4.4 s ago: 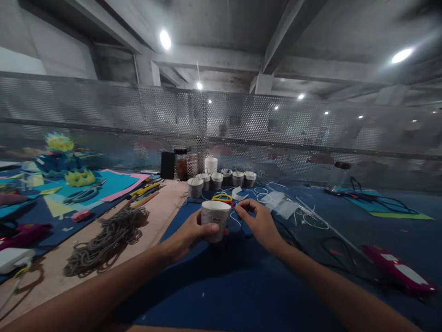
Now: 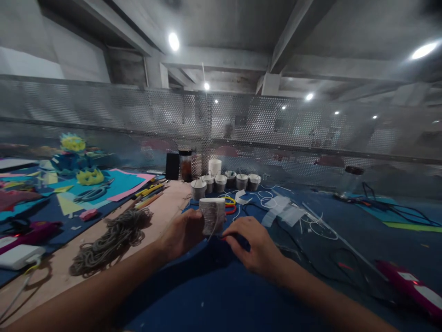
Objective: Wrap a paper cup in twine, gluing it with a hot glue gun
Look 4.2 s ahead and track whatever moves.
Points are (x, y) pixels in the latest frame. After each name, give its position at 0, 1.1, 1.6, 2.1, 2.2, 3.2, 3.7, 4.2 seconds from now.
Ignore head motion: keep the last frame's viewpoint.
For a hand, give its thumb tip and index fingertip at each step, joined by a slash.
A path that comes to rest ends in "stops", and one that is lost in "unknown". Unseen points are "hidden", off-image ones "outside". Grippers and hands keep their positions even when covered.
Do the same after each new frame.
twine-wrapped paper cup: (213, 216) (200, 208) (204, 212) stops
blue hot glue gun: (224, 241) (251, 201) (245, 217) (241, 226) (240, 226) (240, 227) (241, 224) hidden
left hand: (203, 215)/(220, 210) (201, 210)/(208, 197) (205, 215)/(213, 205) (208, 218)/(213, 208) (208, 219)/(213, 208) (207, 218)/(213, 206) stops
right hand: (230, 240)/(225, 237) (246, 211)/(247, 210) (236, 226)/(238, 229) (233, 234)/(239, 239) (233, 234)/(239, 239) (234, 234)/(240, 239) (235, 231)/(240, 235) unknown

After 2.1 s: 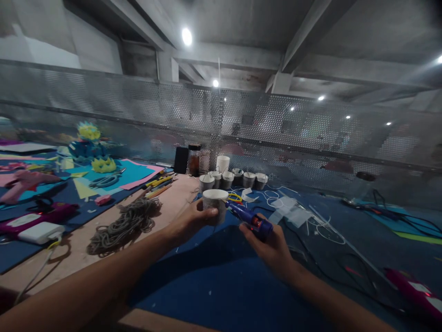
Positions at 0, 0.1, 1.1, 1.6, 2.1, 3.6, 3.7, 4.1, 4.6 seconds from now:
twine-wrapped paper cup: (215, 206) (215, 206) (214, 206) (214, 205) (213, 205) (213, 207) (212, 205) (214, 207) (223, 213)
blue hot glue gun: (251, 220) (251, 220) (251, 221) (252, 219) hidden (258, 210) (252, 208) (234, 237) (252, 243)
left hand: (218, 211)/(223, 201) (219, 211)/(223, 201) (218, 211)/(223, 200) (217, 210)/(224, 199) (214, 209)/(223, 198) (208, 210)/(221, 200) (209, 209)/(221, 201) (215, 211)/(222, 201) (230, 222)/(229, 203)

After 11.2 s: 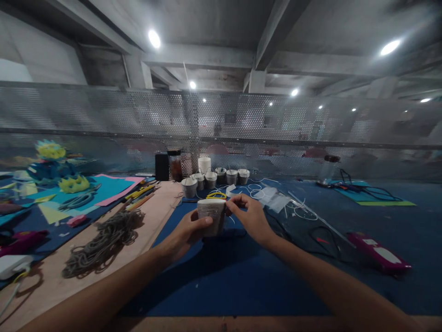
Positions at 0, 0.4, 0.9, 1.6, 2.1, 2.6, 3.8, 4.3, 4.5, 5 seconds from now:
twine-wrapped paper cup: (211, 218) (211, 216) (206, 209) (199, 204) (197, 202) stops
blue hot glue gun: (229, 233) (229, 233) (229, 233) (219, 223) (231, 202) hidden (228, 209) (230, 206) (230, 206) (233, 204)
left hand: (214, 218)/(221, 206) (212, 217)/(220, 205) (203, 211)/(214, 203) (194, 206)/(204, 197) (195, 204)/(202, 195) (196, 204)/(202, 195) (197, 205)/(202, 195) (194, 204)/(202, 195) stops
right hand: (228, 202)/(228, 206) (228, 200)/(228, 205) (226, 214)/(223, 216) (228, 229)/(221, 217) (227, 209)/(227, 208) unknown

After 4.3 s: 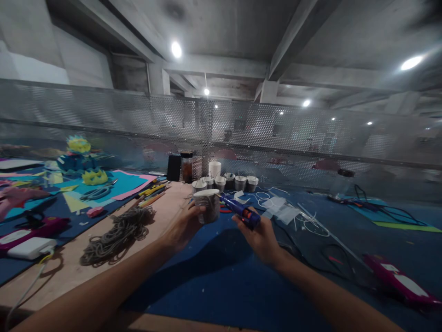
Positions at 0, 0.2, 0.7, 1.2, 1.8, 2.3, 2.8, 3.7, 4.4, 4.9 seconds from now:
twine-wrapped paper cup: (207, 206) (207, 205) (206, 206) (207, 204) (214, 211) (219, 218) (220, 219) stops
blue hot glue gun: (242, 212) (242, 212) (245, 210) (232, 215) (237, 240) stops
left hand: (206, 207)/(214, 199) (205, 207)/(214, 199) (204, 207)/(213, 198) (206, 207)/(212, 196) (219, 217)/(218, 201) (222, 226)/(221, 206) (222, 228)/(224, 209) (222, 226)/(227, 211) (219, 224)/(227, 212) (218, 224)/(226, 213)
right hand: (236, 219)/(240, 224) (236, 219)/(238, 221) (237, 217)/(238, 218) (235, 225)/(235, 214) (229, 226)/(230, 218) (236, 215)/(236, 216) (240, 209)/(239, 212) stops

